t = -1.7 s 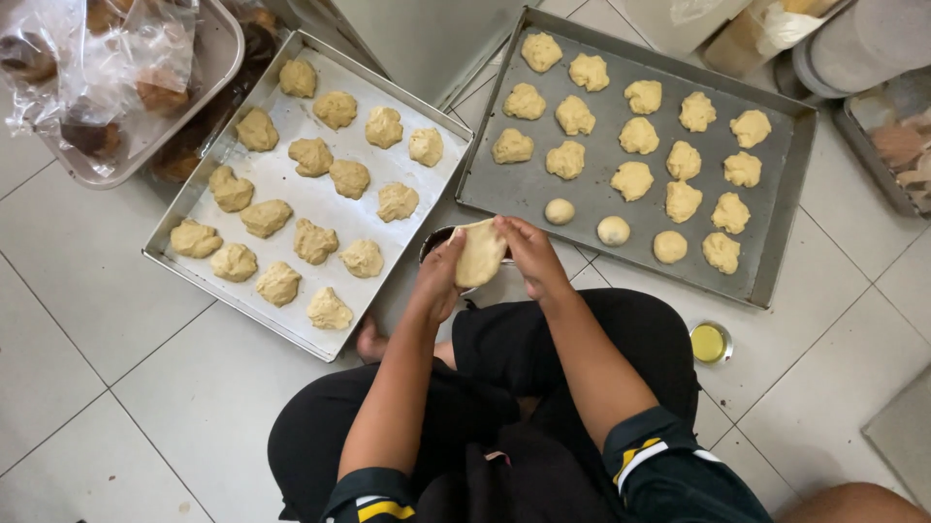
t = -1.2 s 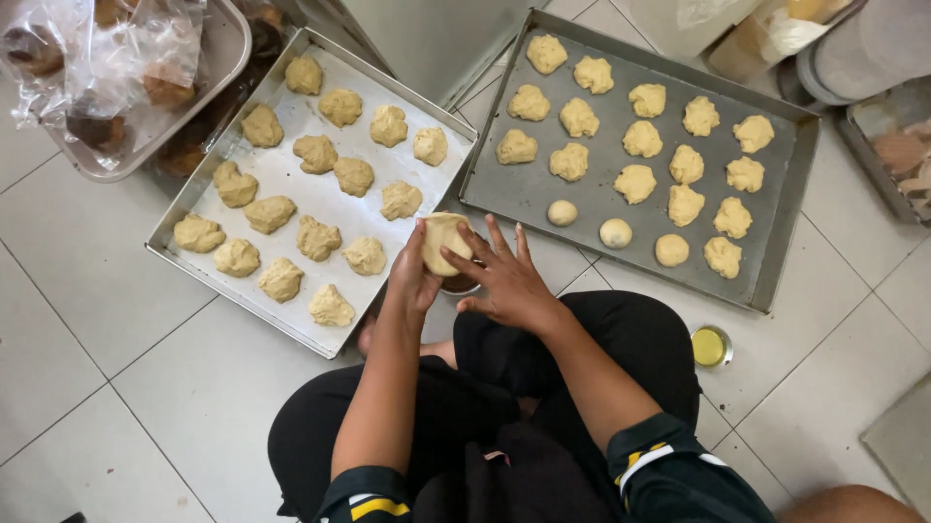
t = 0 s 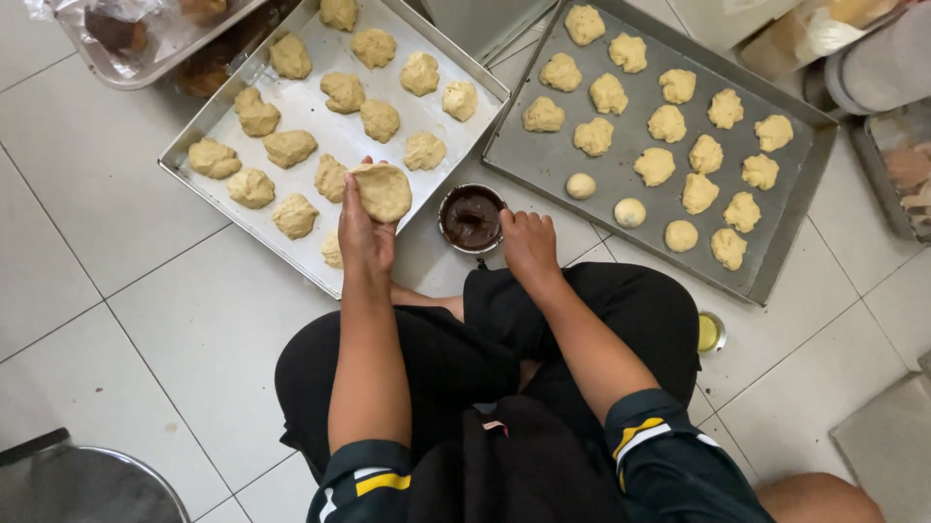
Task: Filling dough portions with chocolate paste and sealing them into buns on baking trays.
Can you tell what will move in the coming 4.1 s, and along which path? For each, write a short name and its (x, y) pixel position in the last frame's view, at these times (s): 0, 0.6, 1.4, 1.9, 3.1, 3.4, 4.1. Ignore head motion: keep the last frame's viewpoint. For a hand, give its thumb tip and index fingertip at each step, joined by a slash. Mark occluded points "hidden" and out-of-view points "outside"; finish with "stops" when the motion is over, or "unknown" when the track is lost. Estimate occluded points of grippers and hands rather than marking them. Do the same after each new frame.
flattened dough piece / filled bun: (381, 192) (387, 190) (385, 193) (397, 201) (441, 212) (426, 200) (494, 233)
metal spoon: (490, 230) (482, 238) (494, 238) (523, 226) (509, 203) (523, 230) hidden
left hand: (342, 177)/(364, 161) (345, 173)/(366, 157) (346, 174)/(367, 161) (366, 181)/(382, 171) (412, 193)/(431, 185) (394, 182)/(414, 169) (492, 202)/(501, 201)
right hand: (510, 224)/(509, 222) (504, 250)/(495, 247) (525, 246)/(514, 241) (576, 243)/(561, 230) (554, 236)/(542, 223) (557, 242)/(545, 234) (513, 227)/(507, 209)

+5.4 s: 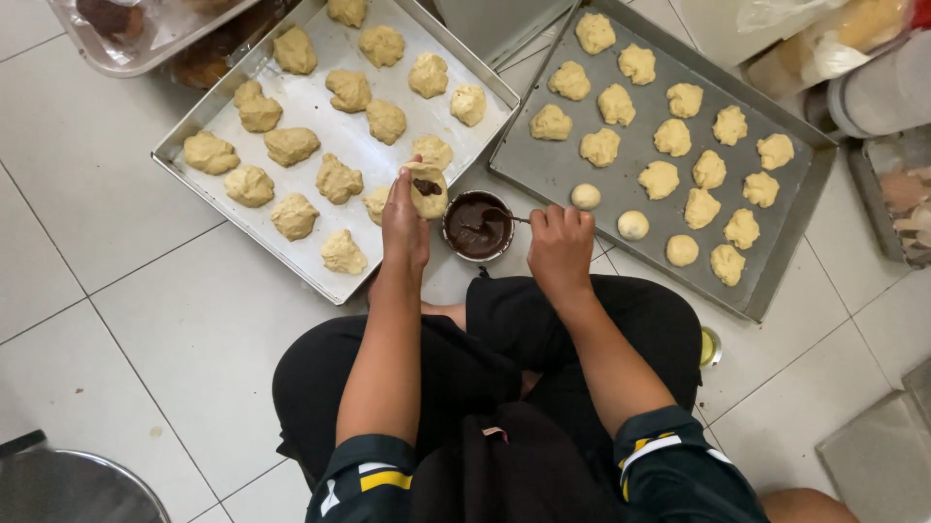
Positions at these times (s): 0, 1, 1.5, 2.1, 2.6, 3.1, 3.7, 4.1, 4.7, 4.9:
flattened dough piece / filled bun: (428, 190) (417, 191) (452, 206) (452, 208) (414, 190) (489, 211) (497, 212) (471, 208) (484, 212) (481, 207)
metal spoon: (512, 218) (525, 230) (525, 220) (534, 214) (513, 226) (568, 222) stops
left hand: (401, 168)/(416, 156) (391, 170)/(403, 159) (432, 182)/(447, 171) (429, 184)/(445, 176) (385, 169)/(397, 154) (486, 181)/(495, 176) (482, 182)/(488, 183) (452, 179)/(470, 173) (471, 186)/(478, 174) (466, 185)/(473, 173)
right hand: (543, 224)/(538, 222) (554, 238)/(557, 236) (542, 229)/(543, 223) (556, 228)/(553, 220) (526, 233)/(524, 228) (538, 206)/(530, 188) (538, 204)/(529, 193) (504, 223)/(491, 212) (501, 222)/(490, 212) (492, 242)/(475, 228)

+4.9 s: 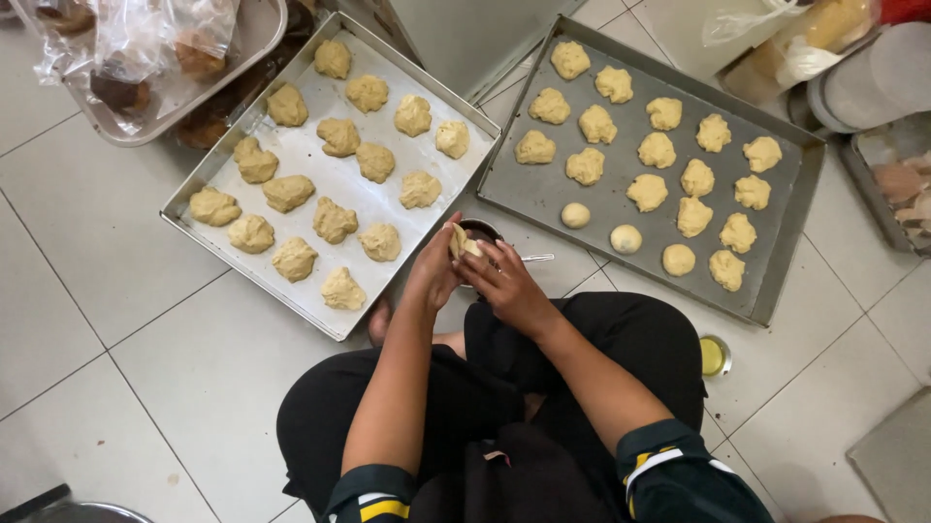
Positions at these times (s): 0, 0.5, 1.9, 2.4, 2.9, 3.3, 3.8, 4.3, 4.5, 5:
flattened dough piece / filled bun: (463, 244) (492, 248) (499, 234) (505, 249) (503, 249) (508, 240) (503, 242) (509, 249) stops
left hand: (447, 224)/(454, 212) (486, 227)/(500, 220) (488, 241)/(489, 219) (508, 245)/(511, 233) (488, 235)/(490, 212) (494, 243)/(496, 221) (506, 251)/(503, 221) (509, 250)/(511, 236) (489, 236)/(495, 228) (481, 229)/(508, 222)
right hand: (473, 276)/(456, 265) (497, 246)/(508, 219) (507, 241)/(497, 237) (517, 236)/(513, 234) (507, 238)/(510, 226) (525, 236)/(514, 234) (518, 246)/(505, 244) (520, 240)/(519, 240) (517, 245)/(504, 234) (510, 253)/(507, 233)

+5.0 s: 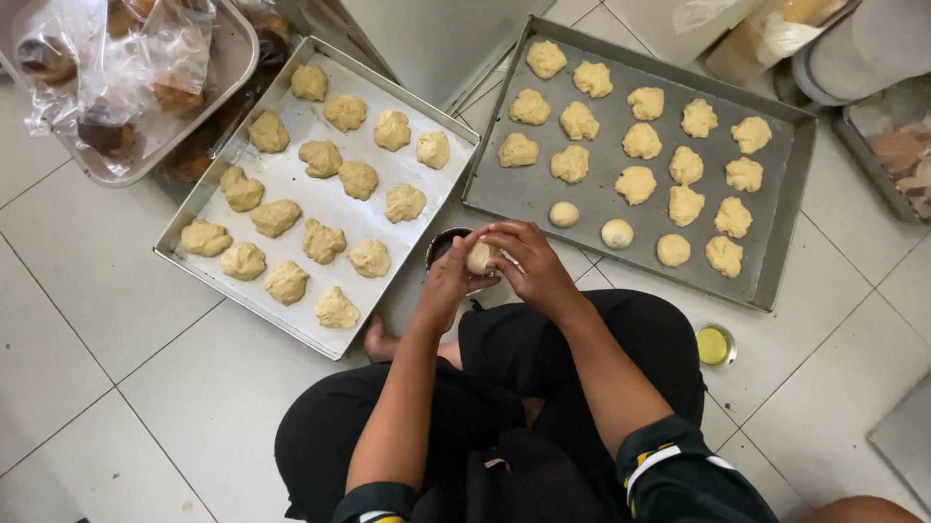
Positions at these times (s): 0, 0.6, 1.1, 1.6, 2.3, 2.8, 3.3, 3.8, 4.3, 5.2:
flattened dough piece / filled bun: (482, 257) (487, 254) (490, 253) (494, 265) (495, 255) (496, 262) (500, 269) (493, 271) (491, 258) (498, 248)
left hand: (457, 237)/(486, 227) (461, 241)/(476, 219) (468, 243)/(475, 221) (474, 250)/(490, 236) (488, 261)/(490, 230) (490, 266)/(496, 234) (484, 264)/(501, 241) (474, 253)/(498, 243) (484, 264)/(491, 234) (480, 252)/(493, 226)
right hand: (487, 258)/(482, 239) (505, 240)/(486, 240) (504, 244)/(488, 243) (489, 264)/(481, 251) (511, 240)/(492, 240) (505, 249)/(498, 252) (506, 258)/(495, 260) (506, 265)/(490, 266) (500, 263)/(496, 250) (505, 247)/(500, 233)

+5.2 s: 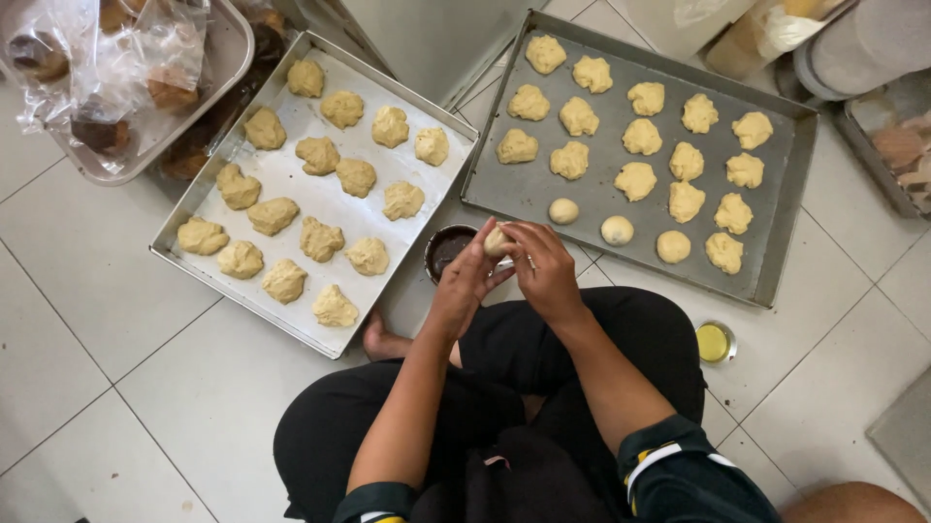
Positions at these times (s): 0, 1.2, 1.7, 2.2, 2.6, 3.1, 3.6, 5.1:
flattened dough piece / filled bun: (498, 243) (503, 257) (494, 257) (480, 239) (510, 212) (516, 178) (500, 186) hidden
lumpy dough portion: (516, 147) (516, 147) (516, 147) (516, 147) (516, 147) (516, 147) (516, 147) (474, 164)
left hand: (479, 246)/(492, 220) (484, 255)/(500, 239) (489, 251)/(504, 229) (456, 224)/(482, 228) (422, 222)/(430, 218) (434, 217)/(439, 213) (448, 217)/(443, 203) (405, 216)/(402, 188)
right hand: (505, 241)/(499, 227) (524, 247)/(502, 238) (510, 258)/(491, 255) (467, 263)/(484, 219) (507, 207)/(513, 195) (507, 180)/(525, 157) (491, 193)/(505, 178) (482, 170)/(463, 155)

